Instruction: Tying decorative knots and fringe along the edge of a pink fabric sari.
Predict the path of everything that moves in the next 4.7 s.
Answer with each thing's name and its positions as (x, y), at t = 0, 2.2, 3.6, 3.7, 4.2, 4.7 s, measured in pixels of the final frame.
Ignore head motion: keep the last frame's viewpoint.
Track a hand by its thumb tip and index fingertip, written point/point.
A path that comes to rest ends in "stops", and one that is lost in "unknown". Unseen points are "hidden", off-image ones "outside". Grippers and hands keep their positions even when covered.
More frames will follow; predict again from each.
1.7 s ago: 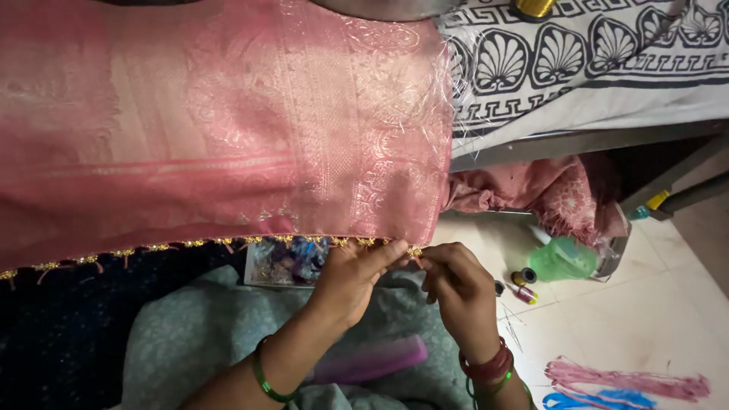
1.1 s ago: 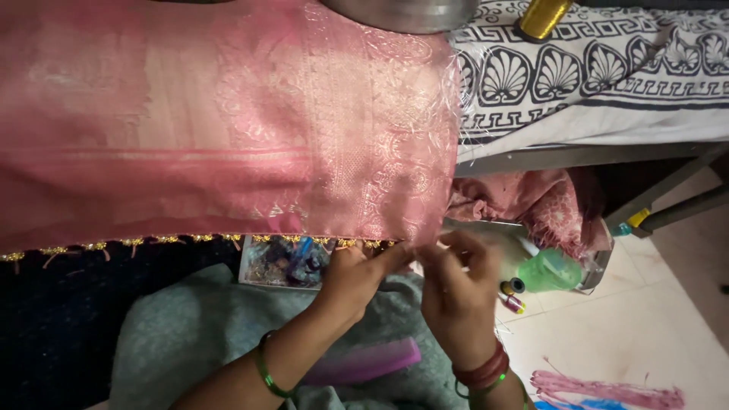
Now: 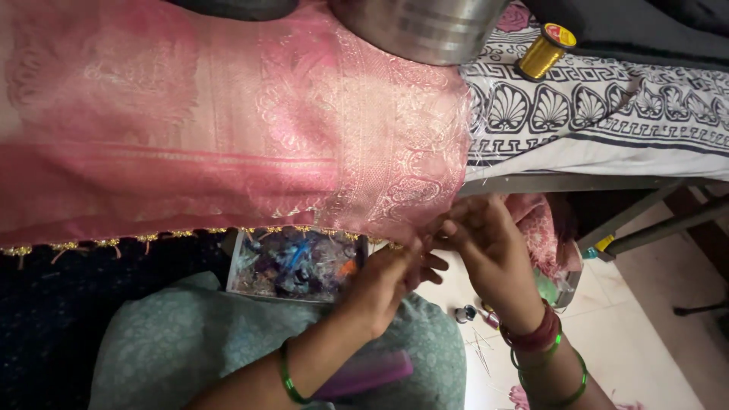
pink sari with gold beaded edge: (239, 125) (262, 128) (253, 123) stops
pink silk thread bundle: (442, 230) (426, 344) (432, 327) (432, 328) (429, 334) (420, 300)
left hand: (415, 240)/(439, 243) (389, 239)/(407, 232) (395, 251)/(406, 223) (393, 253)/(407, 229) (368, 240)/(393, 225) (390, 274)/(392, 266)
right hand: (448, 228)/(453, 215) (468, 395)/(469, 386) (426, 271)/(432, 252) (426, 271)/(431, 253) (428, 271)/(433, 257) (415, 286)/(423, 280)

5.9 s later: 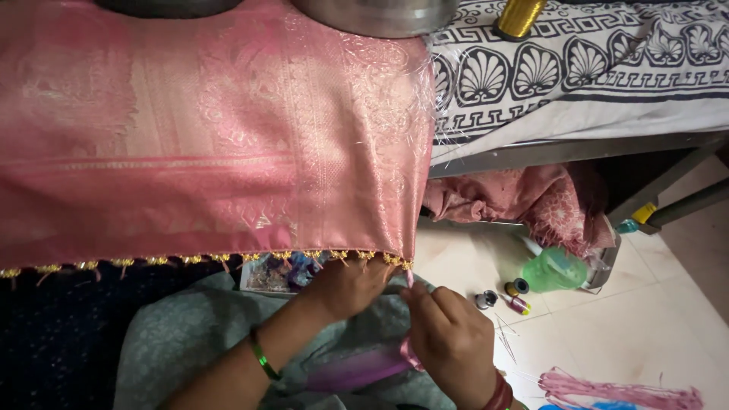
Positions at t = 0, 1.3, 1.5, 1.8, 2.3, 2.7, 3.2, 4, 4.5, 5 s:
pink sari with gold beaded edge: (216, 134) (212, 129) (206, 128) (214, 128) (228, 127) (235, 132) (227, 126) (226, 130) (224, 129) (218, 133)
pink silk thread bundle: (408, 330) (416, 319) (419, 323) (426, 312) (410, 324) (411, 328) (400, 292) (393, 321) (390, 328) (390, 328)
left hand: (389, 273)/(393, 263) (401, 249)/(411, 258) (403, 249)/(412, 249) (392, 269)/(402, 263) (384, 271)/(386, 268) (395, 273)/(402, 272) (394, 272)/(406, 281) (389, 272)/(399, 274) stops
right hand: (408, 301)/(412, 293) (428, 283)/(419, 281) (429, 292)/(425, 289) (439, 281)/(427, 266) (409, 294)/(415, 286) (412, 292)/(419, 282) (405, 327)/(401, 312) (406, 280)/(403, 281) (409, 270)/(404, 268) (413, 277)/(405, 272)

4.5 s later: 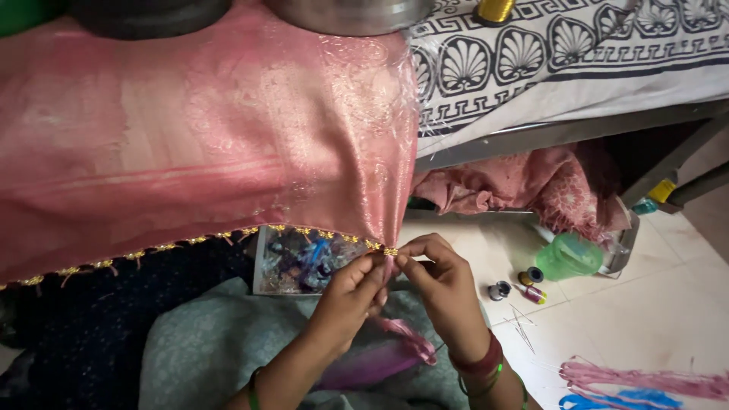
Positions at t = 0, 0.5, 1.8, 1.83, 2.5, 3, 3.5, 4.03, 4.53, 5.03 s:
pink sari with gold beaded edge: (211, 133) (204, 138) (245, 170) (248, 175) (227, 294) (216, 265) (183, 295) (275, 255) (261, 217) (190, 217)
pink silk thread bundle: (387, 319) (388, 319) (406, 299) (410, 299) (379, 318) (378, 299) (382, 290) (385, 317) (383, 284) (348, 248)
pink plastic comb: (369, 367) (369, 367) (369, 367) (369, 367) (384, 370) (458, 399) outside (390, 376) stops
left hand: (383, 268)/(394, 268) (385, 269)/(392, 270) (389, 237)/(399, 239) (388, 235)/(398, 237) (400, 281)/(418, 286) (387, 243)/(397, 247) (393, 238)/(408, 248) (393, 277)/(401, 279) (389, 249)/(398, 251) (366, 215)/(374, 219)
right hand: (403, 261)/(398, 259) (408, 267)/(399, 263) (417, 277)/(414, 278) (420, 279)/(419, 276) (372, 392)/(368, 381) (445, 407)/(436, 392) outside (403, 312)/(404, 302) (395, 293)/(395, 291) (389, 271)/(389, 267)

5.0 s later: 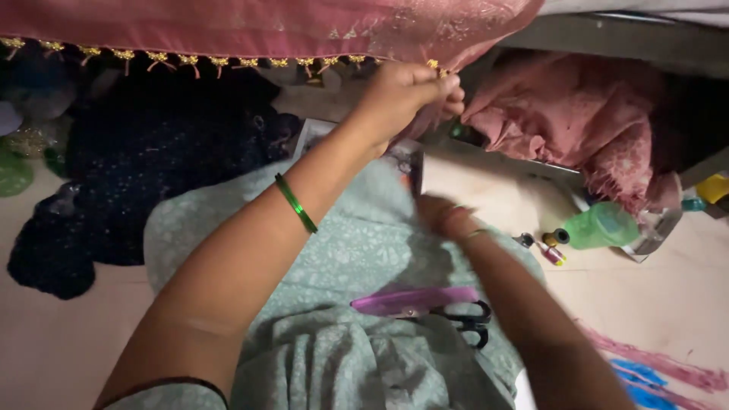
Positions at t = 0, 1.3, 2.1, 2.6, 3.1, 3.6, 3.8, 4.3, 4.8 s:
pink sari with gold beaded edge: (268, 28) outside (281, 19) (331, 37) (316, 10) (286, 13) (267, 8) outside outside
pink silk thread bundle: (419, 123) hidden (433, 171) (423, 168) (440, 156) (427, 161) (418, 178) (411, 174) (420, 170)
pink plastic comb: (415, 301) (415, 301) (415, 301) (415, 301) (421, 313) (511, 200) (545, 145) (541, 154) (535, 171)
shallow box of thread scraps: (359, 159) (362, 188) stops
left hand: (454, 81)/(458, 95) (440, 127)/(441, 138) (468, 117)/(464, 136) (474, 114)/(465, 124) (473, 103)/(482, 125) (467, 110)/(473, 133) (459, 118)/(461, 135) (462, 120)/(465, 136) (464, 122)/(468, 137)
right hand: (425, 212)/(425, 210) (391, 235)/(391, 234) (467, 138)/(452, 150) (419, 271)/(419, 262) (412, 315)/(426, 306) (525, 216)/(513, 190) (534, 164)/(500, 126) (523, 159)/(494, 131) (514, 186)/(490, 158)

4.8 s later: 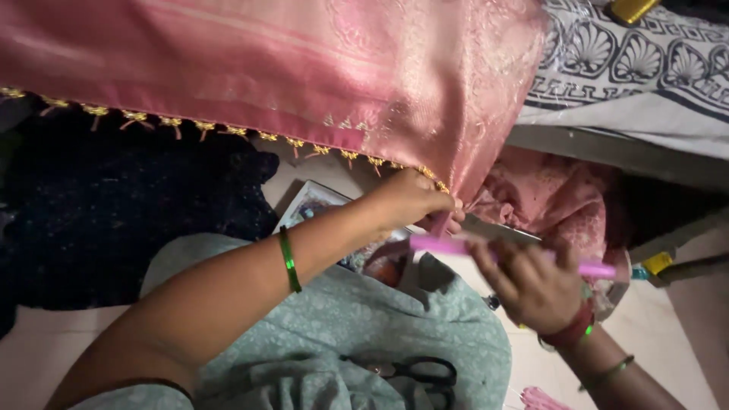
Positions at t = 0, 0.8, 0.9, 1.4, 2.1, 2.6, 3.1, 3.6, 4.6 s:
pink sari with gold beaded edge: (285, 74) (280, 69) (283, 74) (286, 70) (328, 66) (317, 62) (323, 34) (314, 52) (278, 44)
pink silk thread bundle: (412, 239) (422, 239) (408, 244) (411, 235) (431, 248) (417, 244) (442, 234) (431, 251) (415, 238)
pink plastic comb: (513, 256) (502, 266) (518, 245) (541, 290) (602, 287) (580, 282) (582, 263) (349, 316) (349, 316)
left hand: (454, 204)/(455, 215) (453, 203)/(455, 215) (448, 203)/(450, 219) (453, 203)/(454, 211) (456, 222)/(471, 220) (447, 220)/(459, 224) (444, 204)/(455, 204) (433, 242)/(435, 243) (415, 236)/(416, 235)
right hand: (494, 266)/(476, 240) (482, 271)/(464, 256) (499, 255)/(482, 235) (540, 307)/(526, 293) (552, 263)/(564, 270) (534, 277)/(542, 275) (537, 257)/(540, 257) (430, 315)/(422, 303) (434, 221)/(421, 213)

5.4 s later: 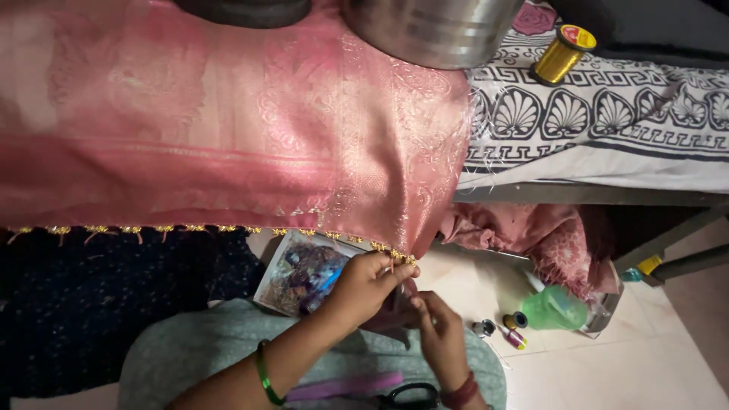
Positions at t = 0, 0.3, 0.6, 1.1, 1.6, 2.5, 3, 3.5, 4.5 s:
pink sari with gold beaded edge: (239, 123) (227, 118) (221, 116) (244, 122) (246, 132) (240, 143) (246, 143) (235, 134) (204, 130)
pink silk thread bundle: (406, 296) (388, 297) (390, 295) (402, 293) (401, 302) (391, 299) (388, 293) (380, 287) (364, 306)
left hand: (411, 272)/(413, 276) (410, 265)/(408, 273) (410, 263)/(415, 265) (405, 265)/(414, 272) (406, 272)/(414, 278) (402, 265)/(412, 272) (398, 263)/(408, 270) (398, 257)/(399, 262) (378, 253)/(382, 245)
right hand: (418, 300)/(412, 298) (499, 220)/(503, 211) (489, 200)/(492, 199) (486, 333)/(483, 329) (427, 315)/(420, 291) (395, 321)/(410, 281) (408, 326)/(412, 302) (425, 325)/(421, 296) (375, 234)/(364, 228)

